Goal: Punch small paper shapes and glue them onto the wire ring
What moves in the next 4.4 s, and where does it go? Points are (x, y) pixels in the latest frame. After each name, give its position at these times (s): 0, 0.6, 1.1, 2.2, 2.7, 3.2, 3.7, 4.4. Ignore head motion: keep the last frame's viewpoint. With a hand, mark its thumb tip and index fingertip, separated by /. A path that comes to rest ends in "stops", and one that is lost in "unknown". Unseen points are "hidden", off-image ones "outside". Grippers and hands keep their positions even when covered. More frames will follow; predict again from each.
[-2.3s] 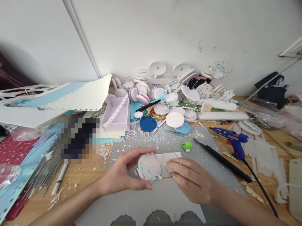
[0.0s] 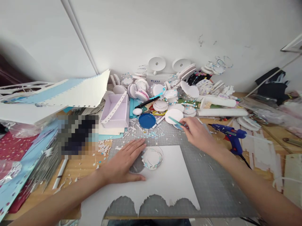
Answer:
teal tweezers: (176, 122) (172, 127) (167, 131) (177, 128) (181, 130) (181, 130) (180, 130) (183, 128)
left hand: (145, 183)/(149, 146) (147, 167)/(151, 139) (145, 164)/(151, 142) (148, 128)/(150, 134) (162, 137)/(163, 139) (159, 134)/(158, 138) (158, 134)/(155, 136) (155, 134)/(156, 136)
right hand: (182, 126)/(179, 124) (168, 133)/(170, 131) (162, 137)/(164, 138) (174, 132)/(180, 135) (176, 135)/(181, 137) (175, 135)/(179, 136) (174, 137)/(178, 136) (178, 133)/(182, 135)

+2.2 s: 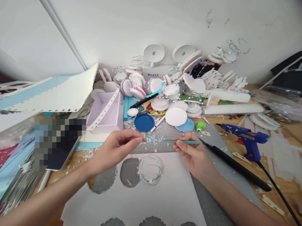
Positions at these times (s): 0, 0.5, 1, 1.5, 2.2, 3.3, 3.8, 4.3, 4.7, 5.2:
teal tweezers: (182, 142) (186, 148) (186, 146) (185, 147) (188, 144) outside outside outside (135, 223) (134, 215)
blue hot glue gun: (248, 137) (248, 137) (248, 137) (248, 137) (248, 137) (248, 137) (248, 137) (239, 143) (226, 152) (192, 167)
left hand: (143, 139)/(146, 144) (161, 150)/(162, 151) (157, 144)/(156, 147) (157, 144)/(153, 145) (153, 142)/(154, 145) outside (120, 214)/outside (132, 199)/(125, 217) (147, 193)/(140, 213) (146, 193)/(137, 217)
right hand: (177, 142)/(184, 143) (180, 147)/(185, 147) (179, 146)/(183, 145) (177, 148)/(182, 146) (182, 144)/(187, 144) outside unknown

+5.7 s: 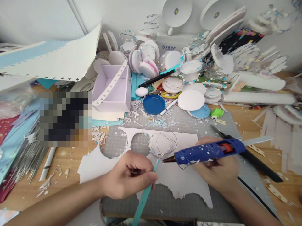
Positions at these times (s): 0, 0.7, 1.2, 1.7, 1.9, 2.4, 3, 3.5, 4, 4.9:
wire ring coil on white foam disc: (163, 144) (163, 144) (163, 144) (163, 144) (163, 144) (163, 144) (162, 144) (159, 144) (159, 145) (165, 167)
teal tweezers: (146, 194) (144, 197) (146, 201) (152, 205) (168, 221) (229, 205) (216, 178) (207, 177) (199, 185) (206, 161)
blue hot glue gun: (210, 153) (230, 152) outside (287, 144) stops
left hand: (158, 175)/(150, 195) (159, 177)/(149, 196) (160, 178)/(153, 195) (164, 177)/(161, 195) (174, 184)/(171, 210) (161, 163)/(165, 161) (158, 156)/(162, 157) (158, 158)/(162, 157) (158, 158)/(163, 158) (155, 159)/(161, 163)
right hand: (191, 152)/(196, 153) (202, 148)/(211, 150) (285, 143)/(297, 142) (264, 198)/(282, 191) (201, 217)/outside (198, 177)/(214, 203) (196, 166)/(213, 177) (185, 164)/(201, 188) (180, 166)/(188, 187) (194, 162)/(192, 160)

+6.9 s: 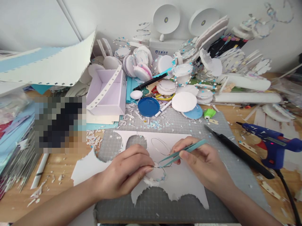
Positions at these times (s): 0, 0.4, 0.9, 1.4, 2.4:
wire ring coil on white foam disc: (156, 169) (154, 168) (152, 163) (152, 160) (156, 167)
teal tweezers: (183, 153) (183, 151) (192, 148) (193, 164) (188, 179)
left hand: (147, 169)/(157, 168) (146, 167)/(160, 162) (144, 157)/(156, 159) (143, 151)/(153, 153) (149, 157)/(158, 162)
right hand: (179, 153)/(176, 152) (178, 153)/(174, 152) (187, 150)/(183, 148) (175, 160)/(170, 151) (170, 159)/(166, 161)

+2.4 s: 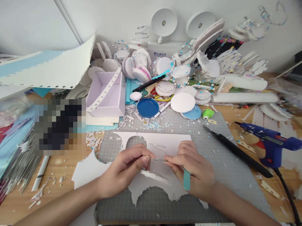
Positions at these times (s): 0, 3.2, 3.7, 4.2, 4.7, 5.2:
wire ring coil on white foam disc: (155, 167) (150, 143) stops
teal tweezers: (187, 179) (187, 132) (187, 128) (210, 139) (196, 165) (193, 164)
right hand: (169, 159)/(165, 162) (177, 132)/(177, 131) (174, 128)/(175, 129) (195, 136)/(200, 136) (184, 166)/(192, 167) (182, 165)/(190, 164)

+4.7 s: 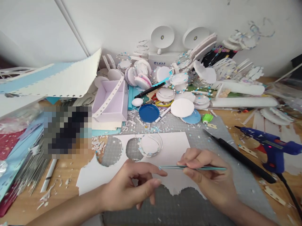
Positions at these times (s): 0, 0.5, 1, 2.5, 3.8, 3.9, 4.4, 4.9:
teal tweezers: (193, 168) (191, 166) (188, 167) (190, 137) (189, 138) (189, 137) (200, 144) (187, 166)
left hand: (160, 180)/(167, 177) (157, 175)/(163, 186) (157, 176)/(156, 192) (157, 190)/(164, 190) (158, 190)/(163, 196) (158, 190)/(163, 196) (160, 177)/(163, 182) (156, 170)/(162, 175)
right hand: (183, 168)/(189, 169) (182, 168)/(188, 166) (180, 168)/(185, 168) (180, 135)/(180, 135) (180, 135)/(180, 135) (181, 134)/(181, 135) (192, 143)/(195, 144) (179, 166)/(184, 167)

